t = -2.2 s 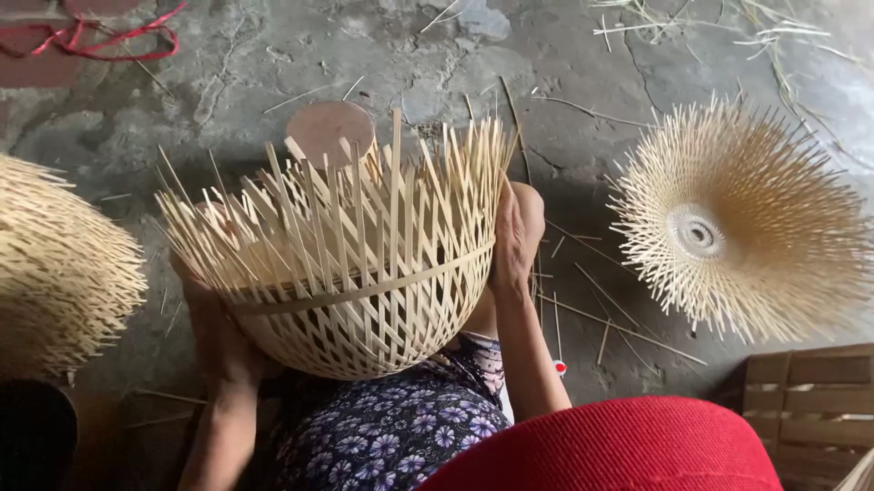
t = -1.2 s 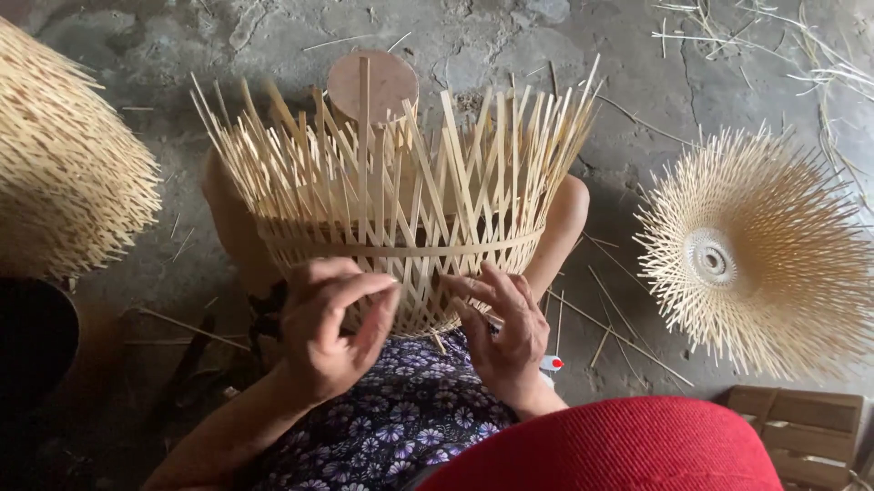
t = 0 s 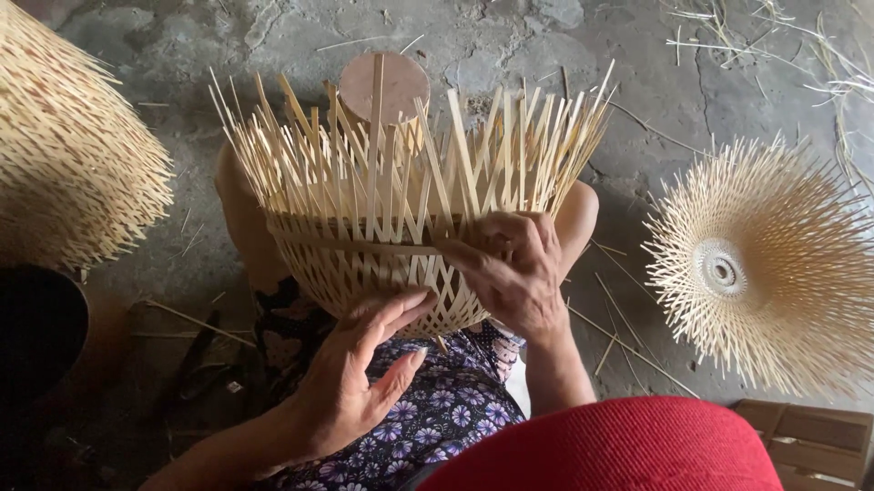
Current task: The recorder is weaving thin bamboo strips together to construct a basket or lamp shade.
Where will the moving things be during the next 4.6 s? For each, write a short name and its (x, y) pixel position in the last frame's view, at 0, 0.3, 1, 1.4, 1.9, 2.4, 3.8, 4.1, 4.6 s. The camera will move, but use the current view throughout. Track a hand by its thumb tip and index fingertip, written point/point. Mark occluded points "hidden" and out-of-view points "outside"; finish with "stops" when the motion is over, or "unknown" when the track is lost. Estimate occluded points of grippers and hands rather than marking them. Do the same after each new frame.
woven bamboo basket with rim band: (407, 222) (409, 220) (411, 222) (421, 231) (419, 234) (416, 235) (420, 233) (424, 230) (414, 231)
left hand: (422, 359)/(417, 293) (422, 360)/(419, 298) (403, 296)/(392, 262) (417, 228)/(424, 154) (404, 224)/(416, 139) (444, 232)/(443, 184) (456, 215)/(464, 201) (475, 230)/(476, 227) (478, 224)/(484, 196)
right hand: (459, 251)/(454, 245) (460, 247)/(440, 235) (450, 269)/(438, 269) (461, 218)/(468, 171) (455, 217)/(459, 183) (464, 244)/(479, 224) (515, 234)/(519, 230) (517, 233)/(522, 224) (491, 226)/(504, 215)

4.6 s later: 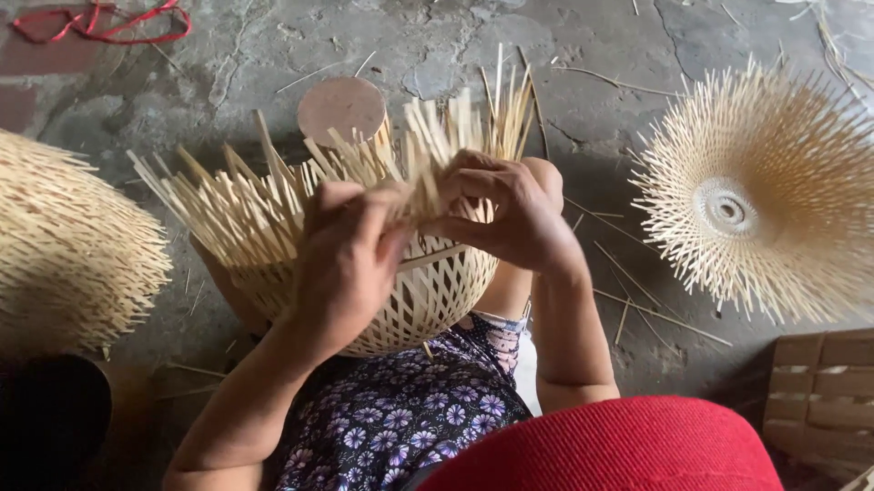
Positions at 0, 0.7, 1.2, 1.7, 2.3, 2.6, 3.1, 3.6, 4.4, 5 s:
left hand: (417, 222)/(406, 194) (418, 220)/(412, 155) (416, 216)/(413, 165) (186, 261)/(181, 219) (209, 241)/(200, 232) (364, 242)/(319, 186) (377, 242)/(349, 189) (388, 233)/(378, 215) (408, 251)/(385, 212) (407, 254)/(383, 212)
right hand: (433, 220)/(441, 207) (461, 219)/(463, 206) (503, 171)/(512, 161) (528, 165)/(520, 135) (487, 185)/(490, 165) (390, 228)/(404, 199) (404, 252)/(402, 227) (420, 238)/(421, 216) (445, 240)/(442, 236) (445, 255)/(439, 243)

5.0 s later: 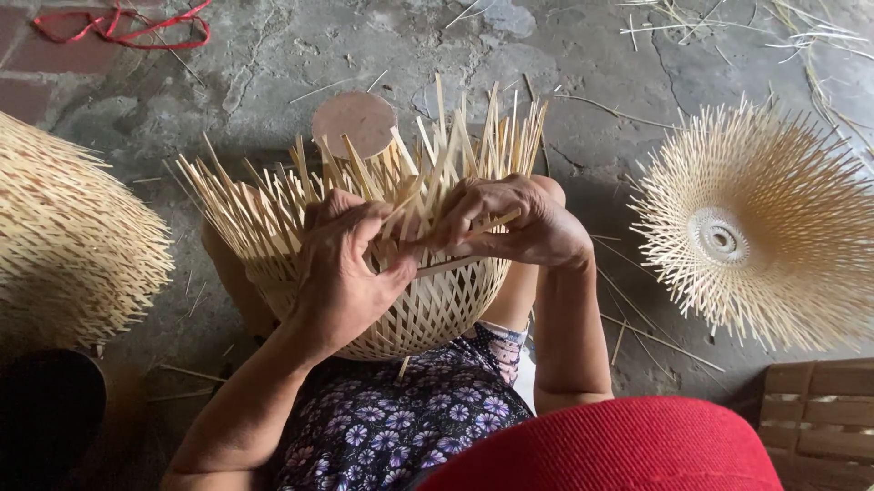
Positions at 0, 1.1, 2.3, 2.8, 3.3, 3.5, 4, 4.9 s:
left hand: (417, 255)/(397, 213) (422, 238)/(418, 234) (439, 229)/(445, 221) (448, 222)/(457, 191) (209, 239)/(166, 201) (193, 257)/(211, 231) (204, 229)/(191, 217) (398, 247)/(372, 205)
right hand: (458, 255)/(452, 244) (448, 220)/(446, 187) (456, 214)/(462, 196) (487, 215)/(491, 185) (535, 187)/(529, 163) (546, 197)/(531, 165) (497, 192)/(503, 170) (411, 235)/(417, 228)

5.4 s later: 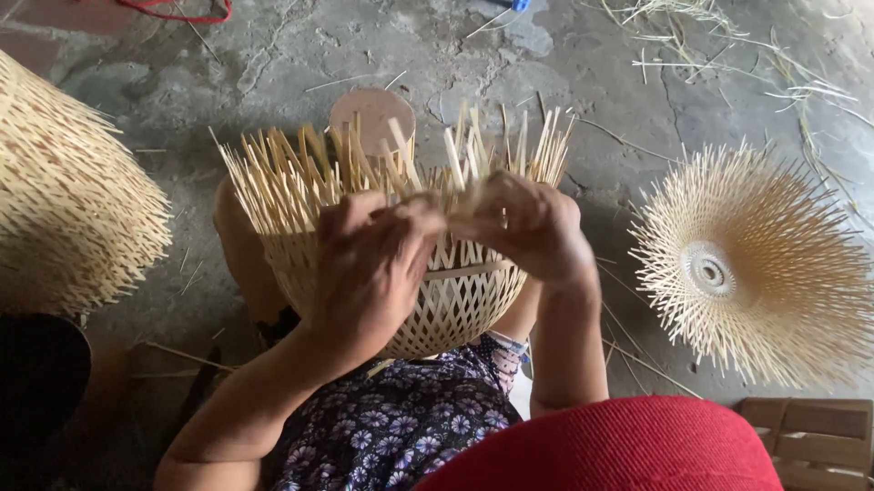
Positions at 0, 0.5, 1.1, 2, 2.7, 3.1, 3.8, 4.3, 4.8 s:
woven bamboo basket with rim band: (396, 243) (401, 245) (398, 248) (394, 248) (397, 242) (392, 241) (378, 246) (393, 244) (407, 249)
left hand: (429, 233)/(437, 235) (448, 243)/(459, 238) (448, 233)/(438, 180) (469, 221)/(475, 216) (480, 215)/(486, 208) (479, 222)/(501, 198) (206, 230)/(218, 195) (221, 210)/(211, 197) (424, 233)/(411, 174)
right hand: (459, 219)/(467, 200) (484, 226)/(488, 199) (491, 247)/(504, 220) (479, 218)/(496, 205) (501, 218)/(509, 209) (501, 226)/(507, 207) (548, 213)/(541, 183) (551, 203)/(559, 188) (454, 233)/(489, 202)

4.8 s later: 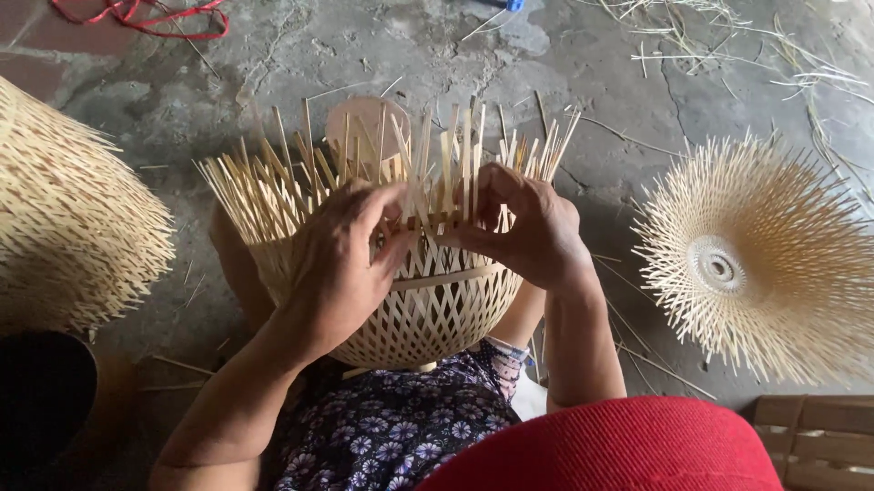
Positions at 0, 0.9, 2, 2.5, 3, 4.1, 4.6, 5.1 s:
woven bamboo basket with rim band: (393, 252) (390, 250) (388, 255) (390, 257) (385, 253) (386, 255) (389, 249) (370, 254)
left hand: (411, 235)/(392, 177) (431, 245)/(420, 231) (440, 234)/(437, 178) (445, 229)/(441, 203) (458, 223)/(470, 209) (476, 232)/(497, 225) (465, 221)/(499, 189) (170, 202)/(171, 195)
right hand: (440, 235)/(474, 202) (436, 238)/(445, 232) (463, 242)/(463, 224) (496, 236)/(498, 215) (501, 200)/(498, 170) (479, 206)/(483, 180) (524, 233)/(515, 189) (539, 204)/(537, 183)

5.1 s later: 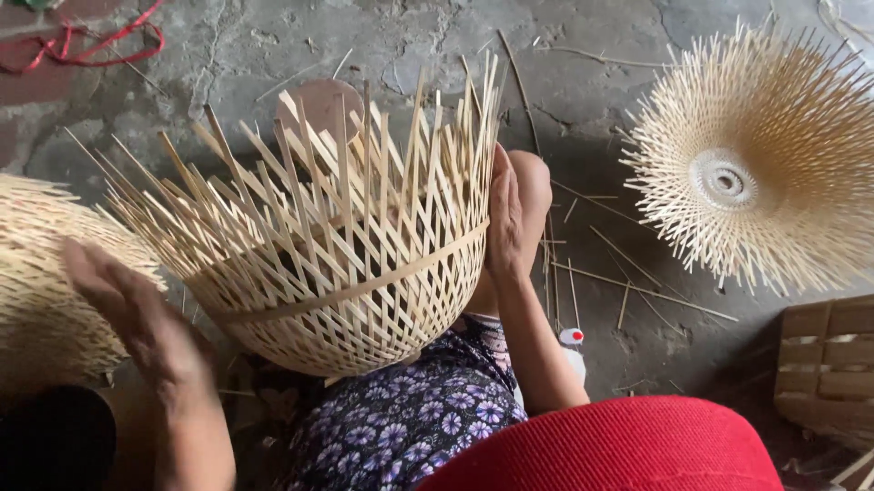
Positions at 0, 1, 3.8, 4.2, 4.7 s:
woven bamboo basket with rim band: (339, 256) (324, 269) (403, 256) (393, 270) (377, 259)
left hand: (102, 251)/(82, 252) (295, 327)/(172, 249) unknown
right hand: (503, 173)/(500, 149) (446, 289)/(480, 166) (385, 276)/(378, 248) (387, 265)/(377, 237) (444, 227)/(444, 205)

